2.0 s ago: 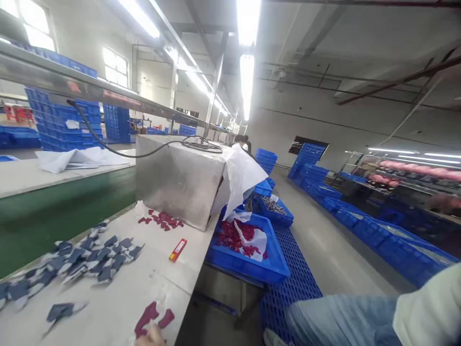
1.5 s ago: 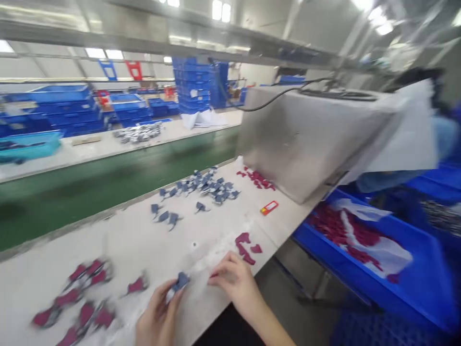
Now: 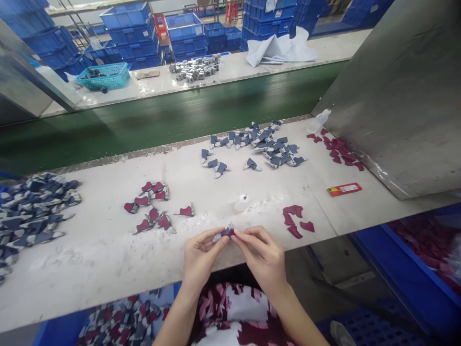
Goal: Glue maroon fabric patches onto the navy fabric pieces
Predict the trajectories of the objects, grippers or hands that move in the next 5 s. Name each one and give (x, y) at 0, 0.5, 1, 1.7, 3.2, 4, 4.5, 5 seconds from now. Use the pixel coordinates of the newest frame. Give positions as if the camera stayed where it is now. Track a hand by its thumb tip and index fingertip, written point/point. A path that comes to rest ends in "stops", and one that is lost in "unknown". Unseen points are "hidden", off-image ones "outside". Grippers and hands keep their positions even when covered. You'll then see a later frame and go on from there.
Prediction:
navy and grey piece: (227, 232) (229, 235) (229, 238) (227, 236) (225, 244) (178, 230) stops
maroon fabric patch: (230, 234) (232, 237) (233, 242) (230, 240) (225, 247) (178, 230) stops
navy and grey piece: hidden (302, 108) (302, 108) (302, 108) (302, 108) (302, 108) (239, 111) (221, 194)
left hand: (230, 238)/(225, 229) (234, 241)/(230, 230) (235, 245)/(228, 232) (230, 242)/(226, 231) (226, 243)/(225, 241) (174, 152)/(177, 147) (240, 117)/(235, 113) (215, 196)/(219, 200)
right hand: (237, 237)/(232, 232) (235, 239)/(229, 236) (236, 239)/(229, 234) (231, 241)/(226, 232) (234, 247)/(224, 255) (226, 230)/(225, 212) unknown

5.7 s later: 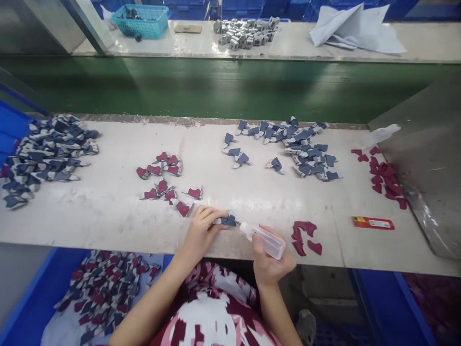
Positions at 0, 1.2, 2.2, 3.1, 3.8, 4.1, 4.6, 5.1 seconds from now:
clear glue bottle: (265, 240) (267, 248) (253, 237) (279, 244) (201, 165) stops
maroon fabric patch: (299, 248) (299, 248) (299, 248) (299, 248) (299, 248) (299, 248) (300, 248) (269, 237)
right hand: (254, 233)/(259, 230) (261, 239)/(265, 238) (247, 233)/(251, 229) (274, 240)/(280, 239) (241, 202)/(242, 192) (256, 216)/(257, 206) (293, 251)/(294, 240) (269, 240)/(266, 234)

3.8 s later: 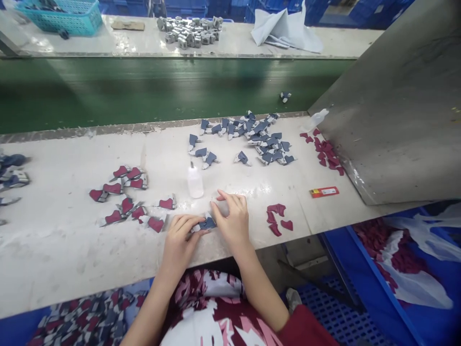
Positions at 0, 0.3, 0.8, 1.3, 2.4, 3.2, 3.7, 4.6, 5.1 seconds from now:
navy and grey piece: (206, 224) (207, 224) (208, 223) (201, 228) (200, 236) (206, 238) (203, 234) (207, 240) (209, 235)
maroon fabric patch: (274, 230) (274, 230) (274, 231) (245, 231) (208, 236) (211, 238) (210, 234) (208, 238) (212, 235)
left hand: (205, 226)/(206, 222) (206, 226)/(205, 222) (206, 226)/(205, 222) (203, 230)/(201, 222) (210, 238)/(206, 226) (216, 241)/(211, 229) (213, 237)/(210, 225) (213, 241)/(219, 232) (211, 239)/(212, 227)
right hand: (215, 202)/(215, 193) (230, 213)/(229, 203) (269, 236)/(269, 225) (246, 233)/(243, 229) (210, 234)/(207, 222) (215, 233)/(209, 228) (212, 231)/(208, 224) (217, 236)/(209, 240) (216, 235)/(218, 220)

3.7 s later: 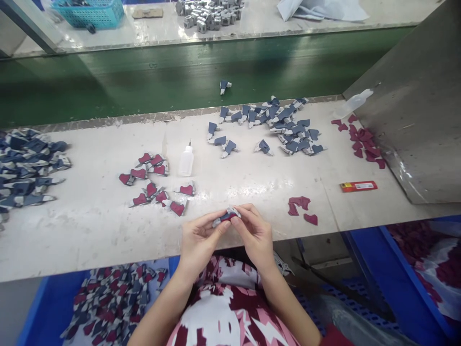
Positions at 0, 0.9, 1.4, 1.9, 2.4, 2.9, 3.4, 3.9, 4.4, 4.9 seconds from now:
clear glue bottle: (186, 161) (186, 161) (186, 161) (186, 161) (186, 161) (186, 162) (274, 192) (262, 223) stops
navy and grey piece: (227, 216) (230, 222) (232, 218) (215, 212) (185, 209) stops
maroon fabric patch: (231, 219) (230, 222) (233, 219) (216, 212) (185, 209) stops
navy and grey piece: (225, 86) (225, 86) (225, 86) (225, 86) (158, 88) (156, 102) (222, 212) stops
left hand: (233, 223)/(229, 212) (233, 227)/(239, 219) (231, 225)/(231, 214) (210, 218)/(219, 207) (166, 92)/(157, 90) (155, 94)/(158, 102) (212, 211)/(220, 208) (217, 214)/(223, 209) stops
right hand: (232, 217)/(227, 211) (237, 223)/(229, 226) (236, 222)/(238, 208) (219, 215)/(217, 207) (194, 205)/(195, 188) (169, 179)/(174, 169) (267, 190)/(265, 181) (251, 220)/(253, 213) (254, 217)/(255, 213) (257, 217)/(257, 213)

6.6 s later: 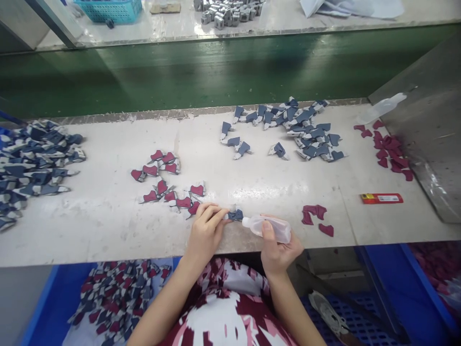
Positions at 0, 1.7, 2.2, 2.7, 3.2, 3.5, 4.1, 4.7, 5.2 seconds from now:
clear glue bottle: (269, 229) (241, 188) stops
navy and grey piece: (235, 215) (232, 214) (232, 214) (232, 214) (233, 219) (236, 223) (241, 229) (239, 231) (242, 233)
maroon fabric patch: (307, 218) (308, 218) (295, 236) (285, 243) (243, 223) (238, 226) (243, 234) (244, 233) (248, 234)
right hand: (262, 222)/(260, 220) (288, 238)/(301, 212) (300, 250)/(288, 241) (296, 252)/(285, 247) (247, 228)/(248, 227) (243, 228)/(244, 227) (247, 235)/(245, 223) (247, 236)/(241, 229) (250, 234)/(246, 242)

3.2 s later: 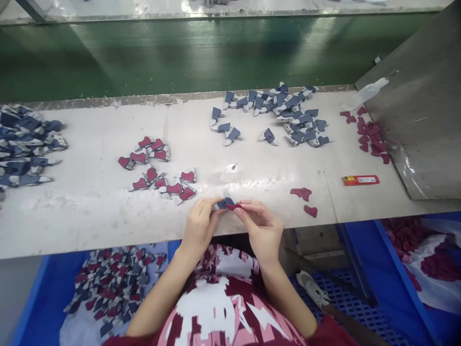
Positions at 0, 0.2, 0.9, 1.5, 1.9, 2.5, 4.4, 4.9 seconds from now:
navy and grey piece: (224, 204) (227, 207) (231, 212) (229, 213) (232, 215) (238, 216) hidden (186, 176)
maroon fabric patch: (233, 207) (228, 210) (233, 216) (233, 215) (237, 215) (240, 216) hidden (186, 176)
navy and grey piece: (379, 60) (379, 60) (379, 60) (379, 60) (379, 60) (379, 60) (265, 67) (257, 77)
left hand: (222, 206)/(225, 201) (224, 212)/(227, 205) (233, 219)/(228, 211) (232, 216)/(230, 212) (235, 217)/(233, 216) (237, 214)/(230, 234) (269, 75)/(257, 63) (257, 62)/(258, 71)
right hand: (236, 210)/(238, 210) (233, 210)/(234, 209) (236, 217)/(235, 205) (236, 217)/(231, 211) (239, 215)/(235, 223) (246, 211)/(241, 227) unknown

